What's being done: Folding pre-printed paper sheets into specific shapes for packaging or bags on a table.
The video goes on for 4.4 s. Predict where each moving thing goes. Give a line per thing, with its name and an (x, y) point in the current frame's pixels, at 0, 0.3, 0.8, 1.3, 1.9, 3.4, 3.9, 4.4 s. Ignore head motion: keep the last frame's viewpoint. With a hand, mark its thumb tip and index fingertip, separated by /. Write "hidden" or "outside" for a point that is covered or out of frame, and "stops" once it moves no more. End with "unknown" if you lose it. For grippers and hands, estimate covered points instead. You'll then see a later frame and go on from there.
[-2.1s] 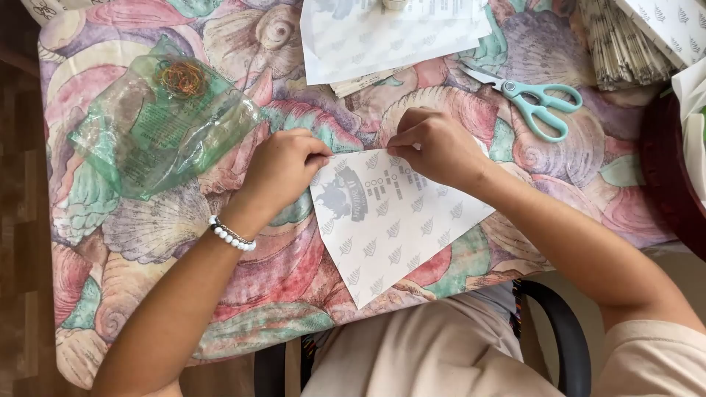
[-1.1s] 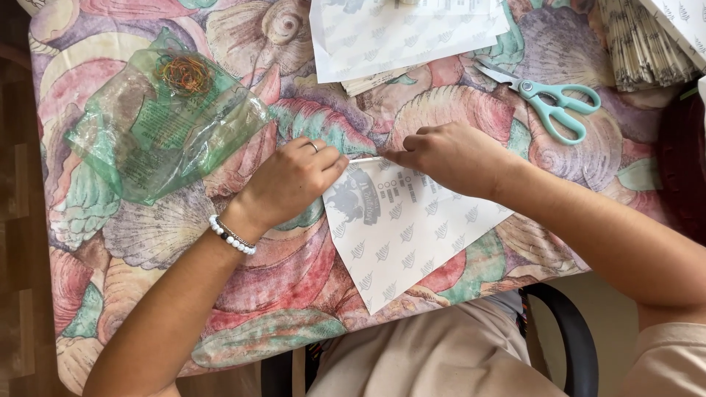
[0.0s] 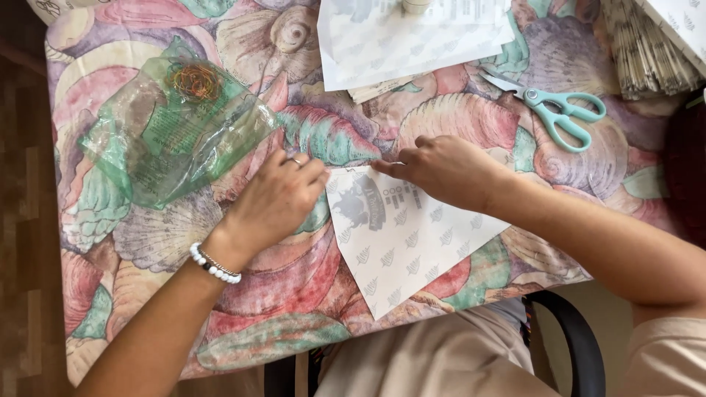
white leaf-printed paper sheet: (403, 234) (413, 236) (425, 226) (422, 228) (416, 228) (426, 219) (418, 225) (412, 224)
left hand: (313, 187)/(319, 188) (346, 187)/(366, 166) (362, 193)/(378, 164) (364, 197)/(389, 164) (363, 195)/(388, 168) (401, 188)/(427, 160) (383, 190)/(402, 163) (357, 197)/(381, 165)
right hand: (419, 173)/(384, 168) (417, 171)/(385, 168) (477, 154)/(465, 161) (472, 171)/(446, 164) (469, 175)/(429, 164) (521, 164)/(529, 174) (446, 185)/(441, 168) (446, 185)/(432, 163)

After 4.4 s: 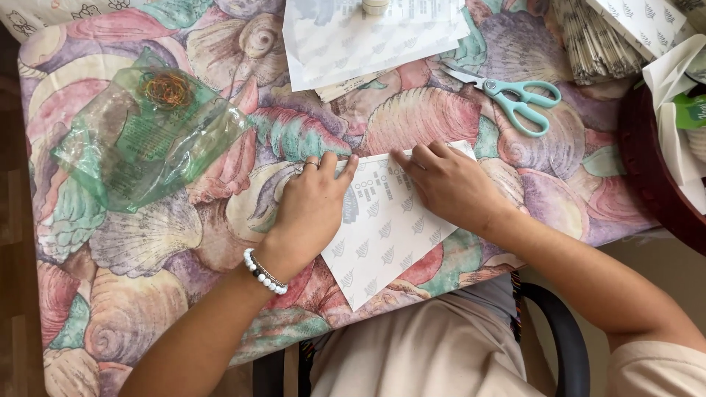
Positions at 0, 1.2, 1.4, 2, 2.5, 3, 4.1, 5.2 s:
white leaf-printed paper sheet: (384, 215) (397, 218) (417, 196) (402, 129) (464, 195) (429, 168) (444, 184) (439, 188)
left hand: (329, 192)/(350, 161) (407, 180)/(398, 154) (408, 162)/(400, 154) (357, 154)/(355, 129) (347, 186)/(345, 134) (336, 176)/(349, 167) (361, 231)/(366, 231) (363, 241)/(374, 235)
right hand: (414, 176)/(400, 156) (502, 177)/(512, 140) (489, 176)/(529, 104) (418, 154)/(431, 114) (457, 161)/(403, 142) (398, 218)/(397, 215) (394, 227)/(389, 210) (428, 219)/(425, 221)

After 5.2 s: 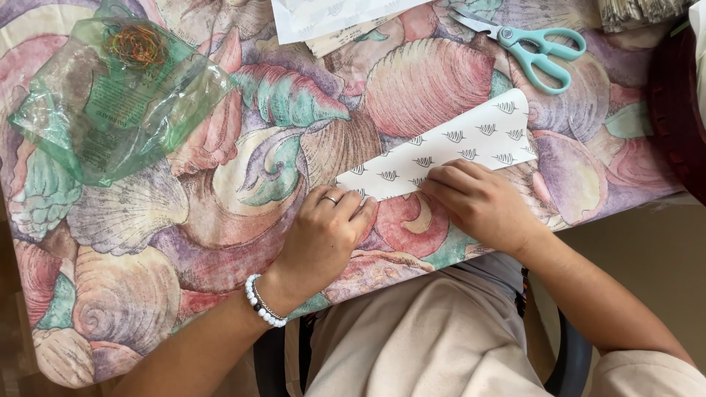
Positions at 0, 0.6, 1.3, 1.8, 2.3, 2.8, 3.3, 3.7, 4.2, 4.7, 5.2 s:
left hand: (361, 212)/(373, 206) (363, 213)/(374, 205) (369, 212)/(378, 201) (356, 202)/(377, 199) (356, 205)/(381, 198) (353, 214)/(398, 195) (351, 215)/(399, 194) (343, 211)/(405, 193) (339, 215)/(397, 193) (362, 207)/(404, 196) (380, 197)/(402, 194)
right hand: (432, 188)/(428, 190) (466, 174)/(458, 179) (458, 184)/(449, 185) (471, 177)/(465, 178) (474, 175)/(468, 176) (449, 184)/(435, 183) (474, 181)/(461, 175) (392, 186)/(378, 157) (458, 131)/(451, 113) (474, 182)/(456, 180) (493, 179)/(496, 169)

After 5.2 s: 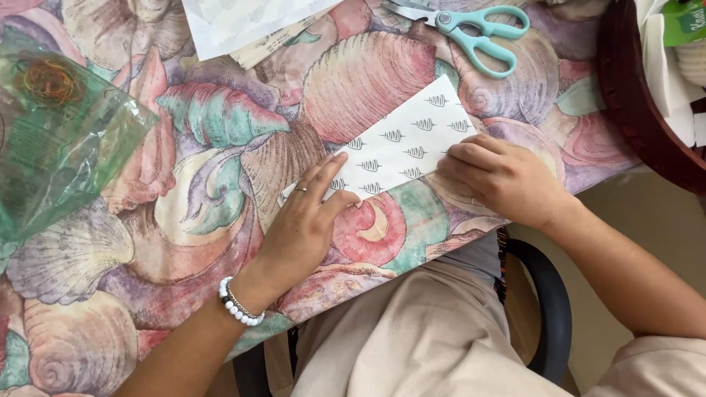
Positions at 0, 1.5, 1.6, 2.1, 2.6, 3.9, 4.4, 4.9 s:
white leaf-printed paper sheet: (395, 147) (380, 151) (380, 153) (393, 146) (390, 149) (390, 159) (387, 167) (405, 107)
left hand: (330, 207)/(352, 202) (334, 204)/(366, 178) (328, 206)/(367, 181) (336, 209)/(385, 183) (305, 220)/(335, 190) (312, 232)/(307, 187) (313, 231)/(309, 185) (309, 261)/(275, 191)
right hand: (443, 176)/(445, 164) (371, 172)/(355, 137) (377, 157)/(366, 131) (452, 89)/(455, 78) (434, 178)/(434, 171) (441, 91)/(457, 84) (380, 121)/(383, 124) (433, 61)/(403, 68)

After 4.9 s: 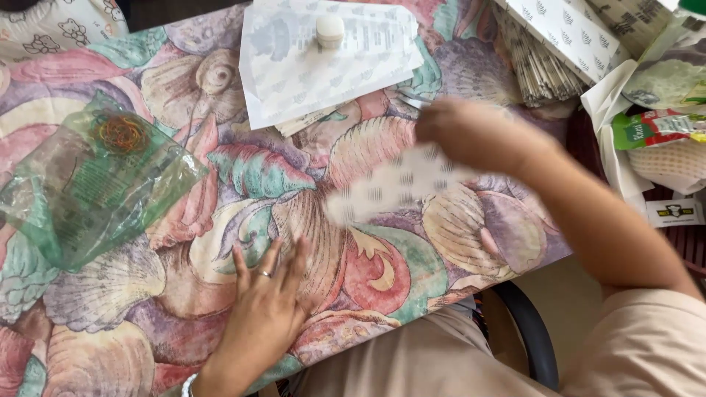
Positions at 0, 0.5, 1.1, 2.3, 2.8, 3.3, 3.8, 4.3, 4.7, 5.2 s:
white leaf-printed paper sheet: (414, 176) (569, 14) (532, 12) stops
white leaf-printed paper sheet: (328, 60) (328, 60) (328, 60) (324, 45) (326, 45) (316, 50) (318, 51) (302, 56) (296, 98) (163, 132)
small white-capped bottle: (329, 31) (329, 31) (329, 31) (329, 31) (329, 31) (329, 31) (329, 31) (320, 41) (312, 51) (323, 36)
left hand: (324, 302)/(304, 238) (335, 306)/(327, 252) (240, 77)/(232, 39) (288, 97)/(293, 95) (303, 117)/(291, 101) (290, 101)/(296, 93) (290, 92)/(280, 87) (217, 61)/(235, 95) (237, 90)/(242, 96) (94, 133)/(111, 122)
right hand: (437, 142)/(413, 145) (474, 5)/outside (304, 95)/(291, 98) (308, 96)/(308, 93) (315, 75)/(309, 40) (316, 75)/(311, 34) (306, 91)/(297, 44) (302, 108)/(283, 38) (293, 59)/(291, 49) (300, 37)/outside

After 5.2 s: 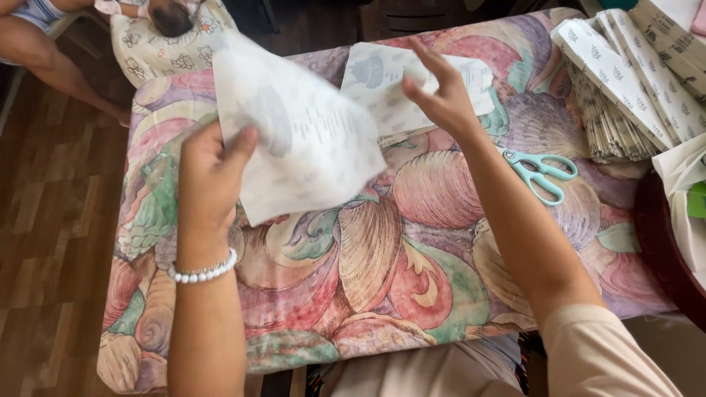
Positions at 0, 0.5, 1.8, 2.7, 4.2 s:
white leaf-printed paper sheet: (292, 135) (335, 284) (409, 230) (401, 223) (381, 187)
left hand: (257, 128)/(262, 122) (299, 280)/(312, 262) (283, 204)/(250, 175) (289, 232)/(266, 203) (328, 176)/(326, 177)
right hand: (401, 78)/(408, 37) (385, 267)/(313, 176) (411, 208)/(395, 158) (406, 208)/(393, 161) (455, 192)/(448, 145)

